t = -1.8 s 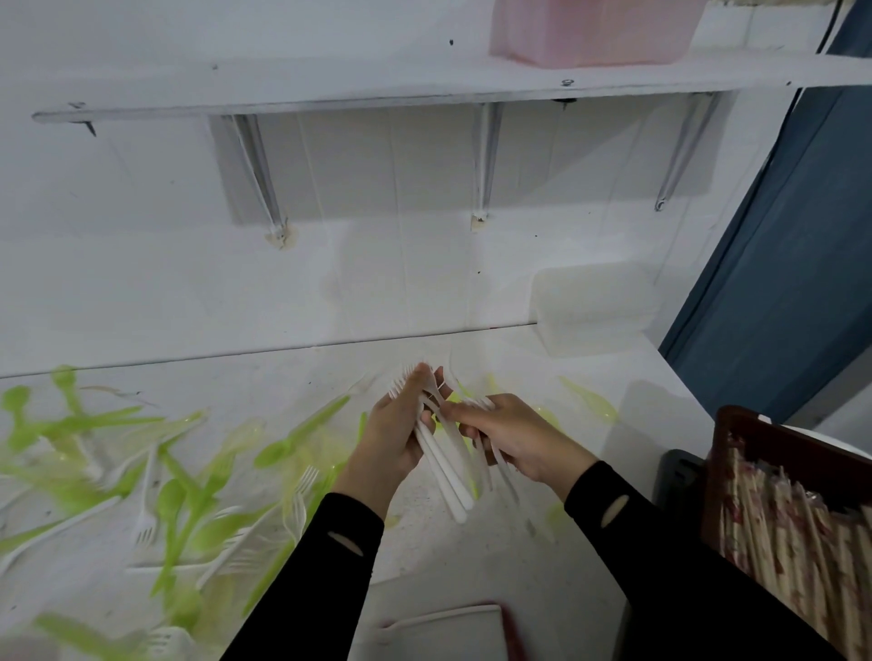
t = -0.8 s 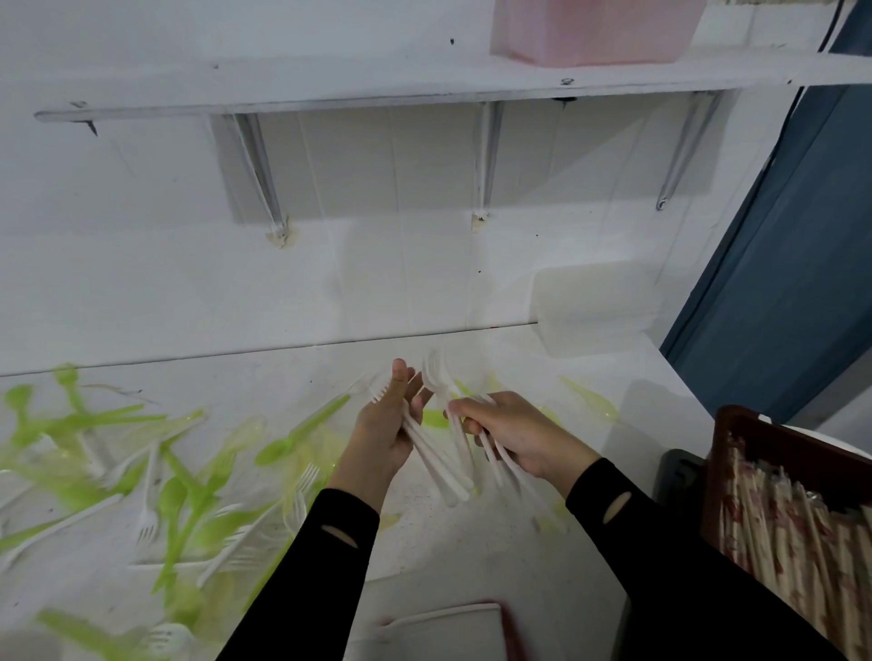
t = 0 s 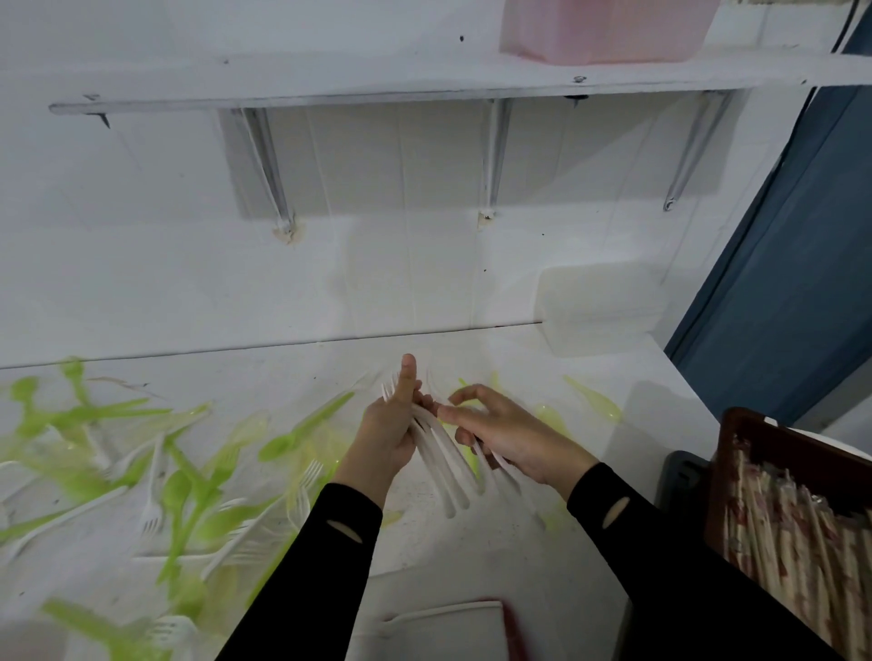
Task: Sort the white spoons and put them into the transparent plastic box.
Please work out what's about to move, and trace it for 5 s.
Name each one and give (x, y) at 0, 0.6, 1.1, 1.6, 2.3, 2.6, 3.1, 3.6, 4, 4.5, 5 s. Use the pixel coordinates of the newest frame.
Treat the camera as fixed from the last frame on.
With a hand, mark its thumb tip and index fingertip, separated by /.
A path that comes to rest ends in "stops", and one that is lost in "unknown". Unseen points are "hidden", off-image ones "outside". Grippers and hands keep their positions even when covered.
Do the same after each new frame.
bunch of white plastic forks: (433, 443) (434, 440) (447, 450) (434, 446) (432, 438) (432, 441) (457, 426) (437, 433) (450, 403) (466, 380) (472, 469)
left hand: (415, 352)/(431, 389) (431, 371)/(434, 386) (474, 382)/(477, 399) (434, 369)/(441, 385) (429, 364)/(441, 382) (421, 353)/(429, 382) (428, 388)/(450, 392) (395, 361)/(431, 378) (412, 369)/(435, 368) (455, 371)/(472, 367) (483, 474)/(498, 445)
right hand: (437, 404)/(445, 409) (467, 400)/(468, 393) (459, 380)/(445, 393) (472, 398)/(465, 392) (429, 410)/(418, 377) (414, 434)/(415, 375) (451, 409)/(444, 375) (427, 436)/(422, 385) (439, 426)/(432, 373) (458, 396)/(470, 376) (493, 437)/(487, 442)

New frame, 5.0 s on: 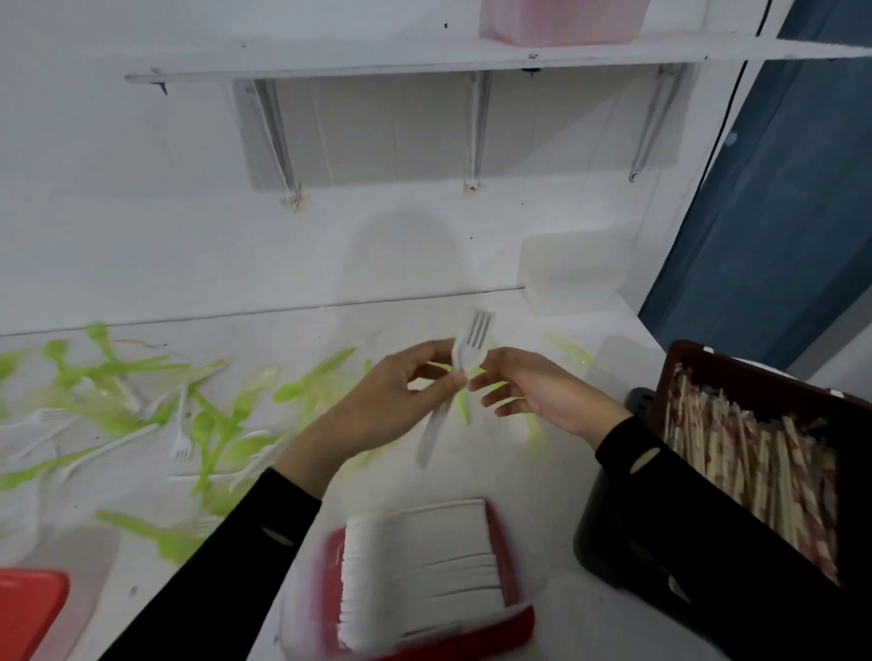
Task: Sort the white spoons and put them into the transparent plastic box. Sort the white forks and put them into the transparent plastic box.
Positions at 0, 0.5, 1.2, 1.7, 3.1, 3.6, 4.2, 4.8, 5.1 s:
bunch of white plastic forks: (456, 379) (453, 534) (456, 512) (446, 519) hidden hidden hidden hidden hidden
bunch of white plastic forks: hidden hidden hidden hidden (350, 443) (243, 444) (272, 410) (286, 458) (281, 415)
left hand: (464, 372)/(475, 351) (445, 548)/(453, 508) (440, 520)/(446, 498) (421, 510)/(427, 506) (194, 511)/(201, 510) (217, 408)/(207, 406) (252, 479)/(250, 474) (252, 384)/(255, 391) (300, 415)/(287, 409)
right hand: (474, 358)/(470, 367) (490, 393)/(486, 398) (488, 405)/(486, 411) (485, 413)/(482, 417) (308, 417)/(320, 413) (227, 411)/(223, 430) (304, 406)/(280, 399) (279, 468)/(283, 452) (273, 426)/(283, 427)

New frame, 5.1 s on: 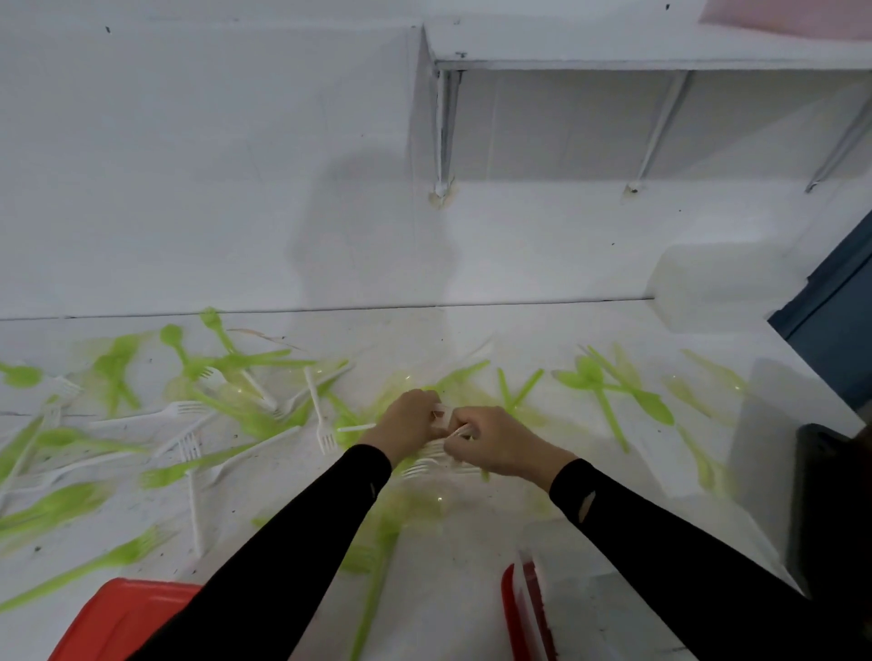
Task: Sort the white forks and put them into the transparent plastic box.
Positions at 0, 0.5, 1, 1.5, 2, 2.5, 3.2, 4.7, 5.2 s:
bunch of white plastic forks: (456, 433) (478, 385) (491, 399) (484, 419) (490, 423) (472, 461) (503, 374) (384, 438) (375, 420)
left hand: (449, 427)/(431, 419) (442, 441)/(420, 434) (447, 457)/(443, 437) (370, 385)/(376, 383) (397, 426)/(399, 434) (392, 437)/(392, 423) (345, 342)/(350, 355) (321, 452)/(306, 451) (329, 356)/(335, 373)
right hand: (449, 445)/(460, 446) (464, 383)/(460, 386) (516, 362)/(494, 341) (466, 369)/(447, 349) (478, 360)/(469, 328) (439, 477)/(443, 468) (498, 333)/(497, 338) (381, 427)/(347, 419) (348, 419)/(344, 433)

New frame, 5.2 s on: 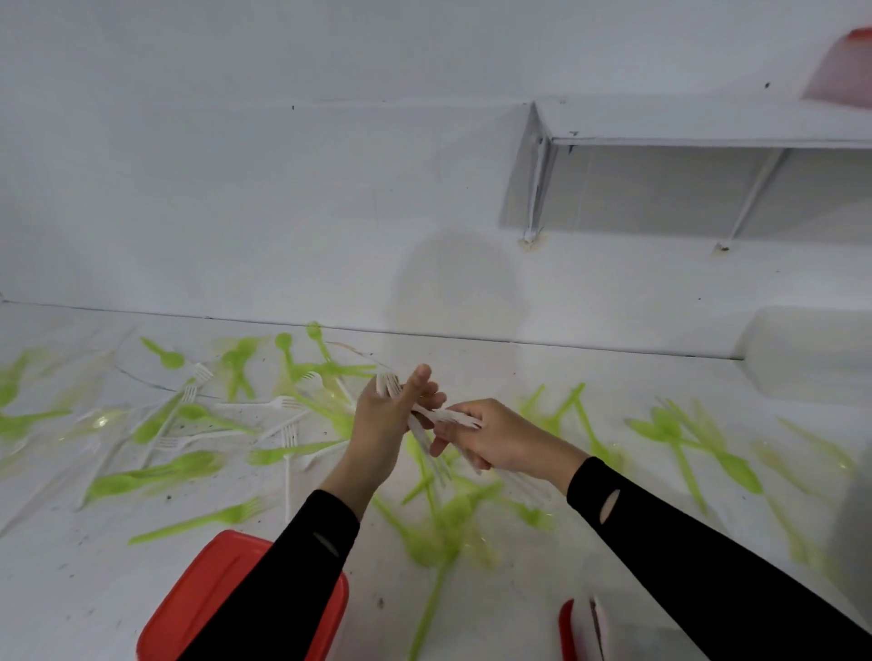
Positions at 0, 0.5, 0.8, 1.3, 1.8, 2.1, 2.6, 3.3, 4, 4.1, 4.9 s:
bunch of white plastic forks: (456, 429) (602, 455) (675, 428) (724, 430) (763, 473) (728, 453) (724, 457) (746, 467) (732, 453) (729, 454) (695, 434)
left hand: (425, 367)/(425, 384) (594, 377)/(571, 403) (646, 348)/(657, 369) (708, 363)/(705, 376) (752, 405)/(762, 427) (705, 393)/(723, 407) (725, 391)/(720, 421) (770, 413)/(760, 459) (736, 388)/(714, 407) (736, 386)/(708, 402) (650, 369)/(666, 391)
right hand: (434, 424)/(429, 436) (569, 395)/(558, 399) (673, 367)/(633, 384) (781, 411)/(783, 417) (767, 403)/(741, 429) (764, 416)/(773, 431) (780, 416)/(757, 432) (752, 417)/(749, 416) (731, 450)/(712, 413) (728, 456)/(708, 413) (703, 474)/(686, 418)

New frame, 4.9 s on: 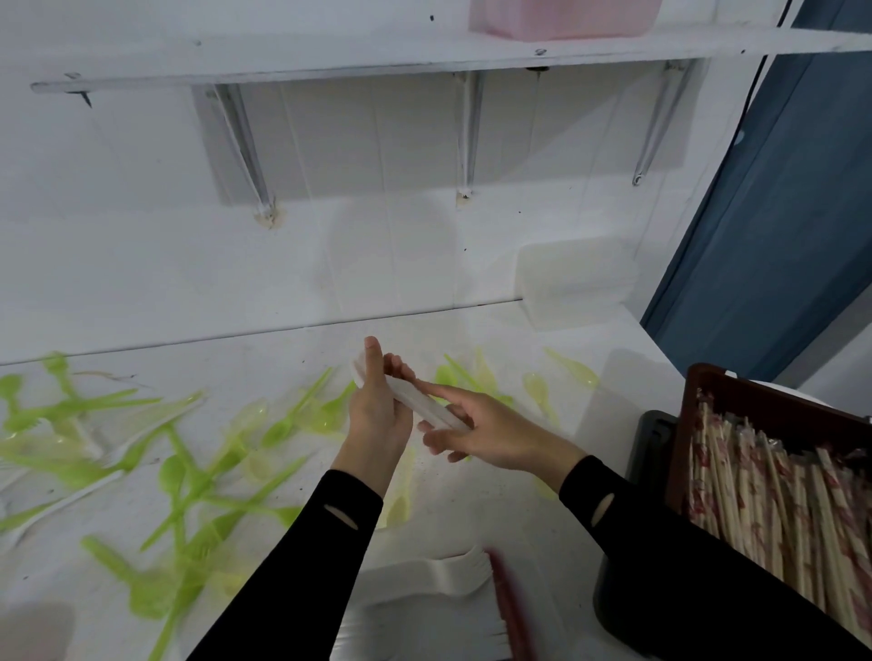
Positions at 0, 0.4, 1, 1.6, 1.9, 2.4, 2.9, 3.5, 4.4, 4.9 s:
bunch of white plastic forks: (413, 397) (437, 368) (427, 349) (409, 428) (467, 620) (443, 599) (389, 630) hidden hidden hidden
bunch of white plastic forks: hidden hidden hidden hidden hidden hidden hidden hidden (99, 472) (102, 441)
left hand: (375, 337)/(393, 357) (417, 352)/(419, 340) (430, 353)/(436, 337) (411, 407)/(416, 373) (471, 619)/(484, 585) (456, 604)/(450, 586) (340, 563)/(334, 559) outside (3, 476)/outside (17, 485)/outside
right hand: (423, 435)/(415, 380) (458, 392)/(456, 361) (454, 387)/(452, 368) (450, 390)/(447, 385) (456, 415)/(449, 414) (451, 436)/(449, 439) (356, 451)/(340, 450) (21, 521)/(8, 535) (118, 469)/(108, 458) (116, 449)/(130, 441)

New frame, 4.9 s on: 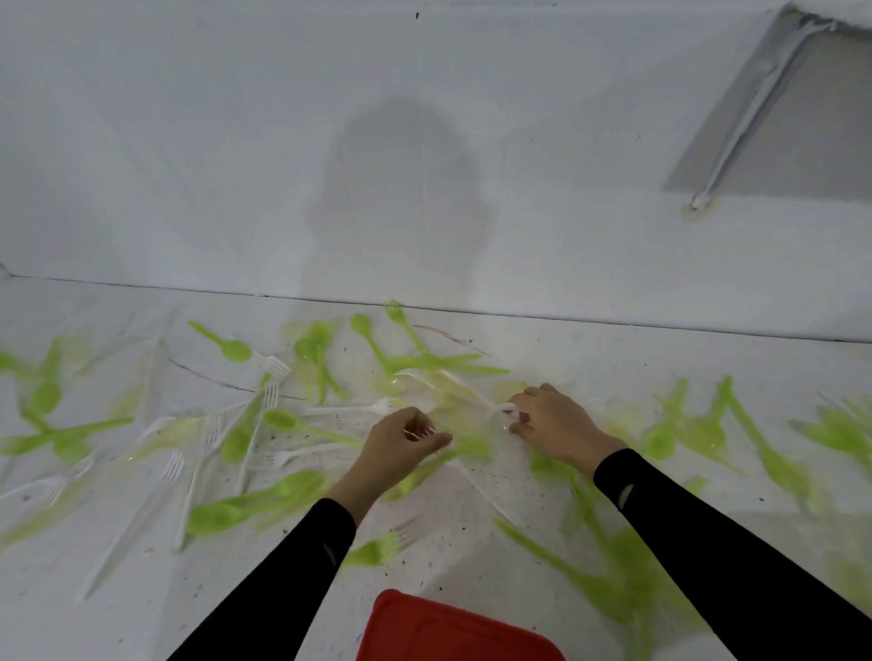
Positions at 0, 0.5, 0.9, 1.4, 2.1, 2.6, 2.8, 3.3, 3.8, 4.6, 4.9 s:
bunch of white plastic forks: (507, 410) (499, 364) (443, 375) (516, 386) (473, 399) (515, 377) (489, 391) (432, 443) (427, 456) (438, 456) (455, 479)
left hand: (449, 436)/(428, 439) (376, 369)/(372, 368) (382, 395)/(378, 391) (405, 392)/(396, 382) (432, 429)/(417, 419) (388, 379)/(357, 393) (431, 364)/(407, 387) (392, 358)/(413, 382) (420, 381)/(441, 392) (449, 420)/(414, 421) (467, 428)/(456, 421)
right hand: (509, 419)/(512, 413) (501, 372)/(500, 373) (440, 392)/(455, 386) (514, 406)/(527, 408) (453, 419)/(481, 400) (504, 385)/(504, 388) (452, 357)/(458, 375) (429, 430)/(440, 451) (414, 446)/(449, 468) (448, 440)/(456, 462) (447, 458)/(463, 518)

